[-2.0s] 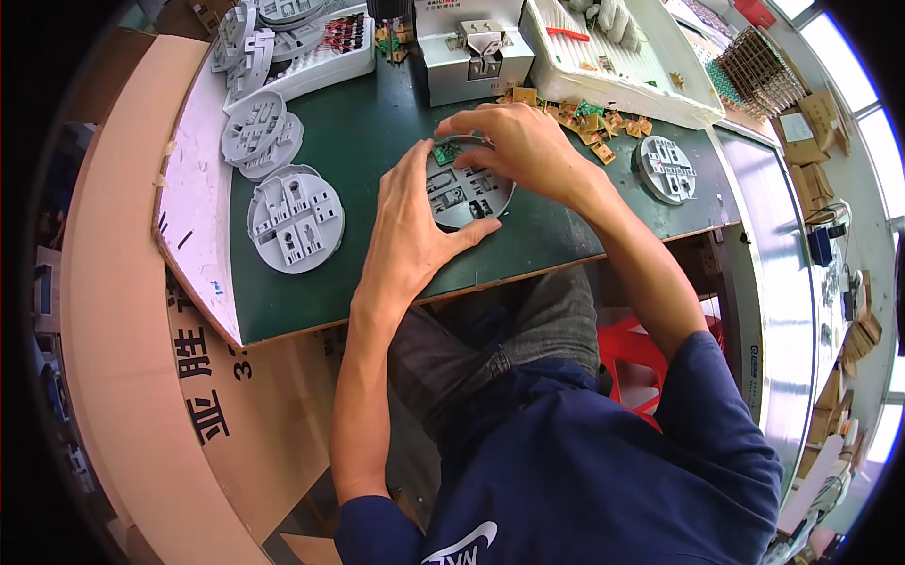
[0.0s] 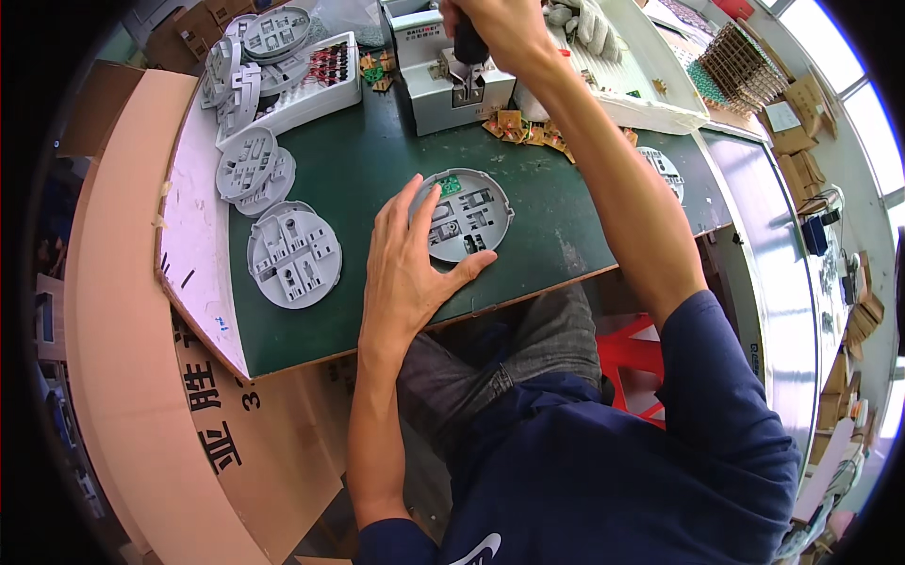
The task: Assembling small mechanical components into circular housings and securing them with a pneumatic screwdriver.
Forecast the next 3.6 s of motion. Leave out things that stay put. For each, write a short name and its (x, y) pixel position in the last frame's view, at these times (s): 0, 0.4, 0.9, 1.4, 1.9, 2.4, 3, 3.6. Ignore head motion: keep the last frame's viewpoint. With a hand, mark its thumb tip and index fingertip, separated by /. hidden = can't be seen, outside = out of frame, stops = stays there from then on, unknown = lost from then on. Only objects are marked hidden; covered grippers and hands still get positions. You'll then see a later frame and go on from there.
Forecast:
gray round housing with green circuit board: (464, 216) (464, 216) (464, 216) (464, 216) (464, 216) (464, 216) (464, 216) (652, 129)
black pneumatic screwdriver: (471, 38) (480, 28) (468, 75) (463, 83) (451, 85) (455, 55) (413, 22) (413, 22)
gray round plastic housing: (294, 256) (294, 256) (294, 256) (294, 256) (294, 256) (294, 256) (300, 232) (399, 229)
left hand: (495, 256)/(434, 190) (496, 256)/(433, 190) (498, 257)/(433, 189) (498, 257)/(433, 189) (497, 256)/(435, 190) (461, 250)/(392, 176) (343, 249)/(263, 182) (359, 203)/(383, 193)
right hand: outside outside (412, 30)/(415, 20) (410, 47)/(433, 57) (385, 82)/(397, 62) (398, 28)/(414, 41) (459, 251)/(443, 162) (676, 123)/(664, 108)

